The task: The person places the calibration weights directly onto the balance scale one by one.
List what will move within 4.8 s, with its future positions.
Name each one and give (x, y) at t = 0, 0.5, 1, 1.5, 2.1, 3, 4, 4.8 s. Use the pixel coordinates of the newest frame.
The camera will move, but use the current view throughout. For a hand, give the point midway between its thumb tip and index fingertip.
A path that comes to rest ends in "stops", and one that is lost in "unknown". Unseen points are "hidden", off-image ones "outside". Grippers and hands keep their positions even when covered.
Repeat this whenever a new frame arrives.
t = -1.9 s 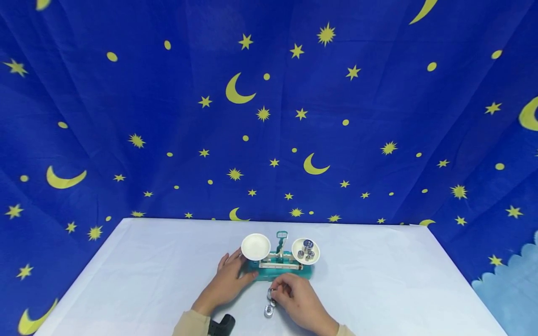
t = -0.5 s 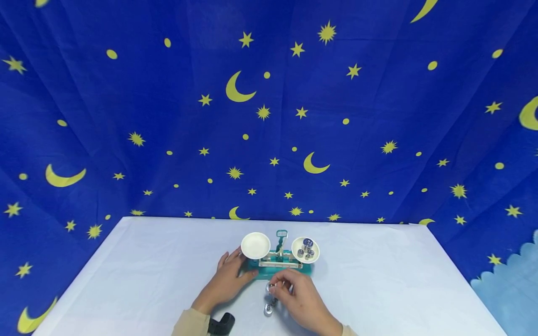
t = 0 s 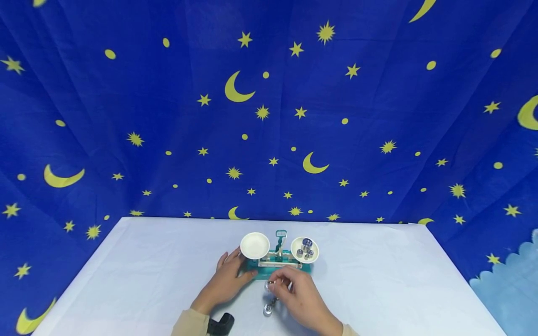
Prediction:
large silver calibration weight: (268, 285) (268, 279) (266, 271) (262, 261) (257, 253) (252, 248) stops
right hand: (265, 284) (265, 279) (263, 269) (259, 260) (254, 252) (248, 246) stops

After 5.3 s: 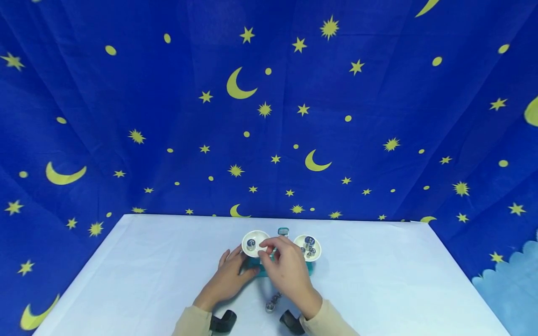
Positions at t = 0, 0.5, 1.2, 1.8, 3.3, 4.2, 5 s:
right hand: (258, 251) (263, 261) (262, 277) (263, 284) (265, 307) stops

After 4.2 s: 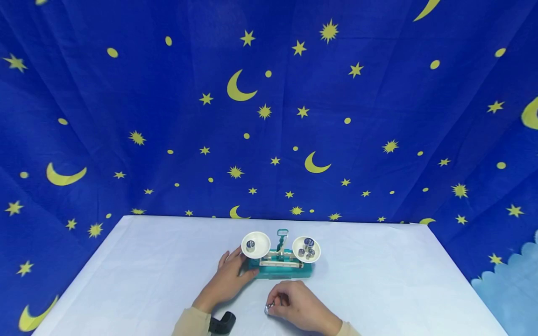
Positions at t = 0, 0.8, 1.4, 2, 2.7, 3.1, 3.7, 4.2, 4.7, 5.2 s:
large silver calibration weight: (268, 309) (268, 308) (267, 306) (268, 303) (268, 301) (268, 298) (269, 293) (269, 289) (266, 283) (263, 274)
right hand: (265, 310) (265, 308) (264, 307) (264, 304) (264, 302) (264, 298) (264, 294) (265, 289) (263, 282) (260, 275)

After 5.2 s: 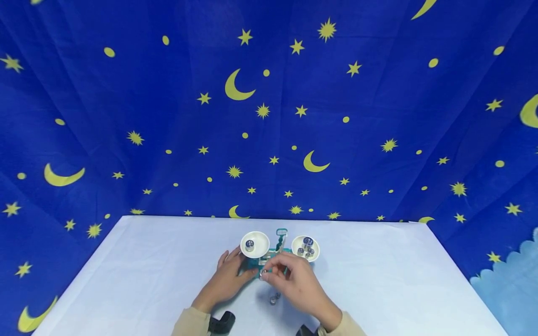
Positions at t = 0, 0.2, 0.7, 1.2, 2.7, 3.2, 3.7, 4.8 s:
large silver calibration weight: (262, 273) (261, 269) (260, 260) (258, 253) (255, 249) stops
right hand: (259, 275) (259, 270) (257, 260) (255, 254) (252, 249) (253, 248) (255, 250) (270, 267)

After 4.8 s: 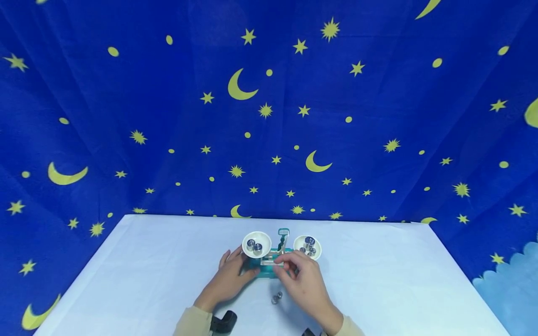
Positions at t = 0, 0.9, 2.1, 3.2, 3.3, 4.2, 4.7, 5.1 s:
right hand: (272, 267) (271, 279) (270, 295) (271, 301) (271, 301) (272, 297) stops

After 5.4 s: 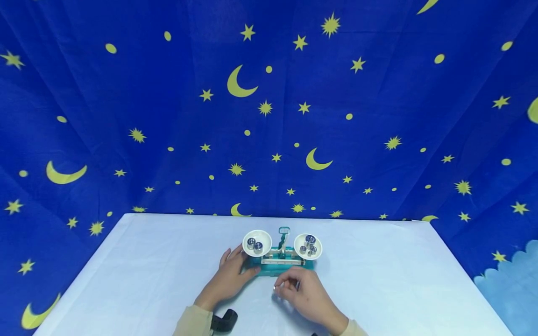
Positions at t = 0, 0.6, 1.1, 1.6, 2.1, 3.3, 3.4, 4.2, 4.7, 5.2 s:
small silver calibration weight: (276, 288) (275, 283) (274, 279) (272, 273) (271, 266) (267, 252) (267, 250) (262, 243) (261, 239) (261, 235)
right hand: (272, 290) (272, 284) (271, 280) (268, 276) (268, 269) (263, 254) (263, 252) (259, 243) (257, 239) (257, 235)

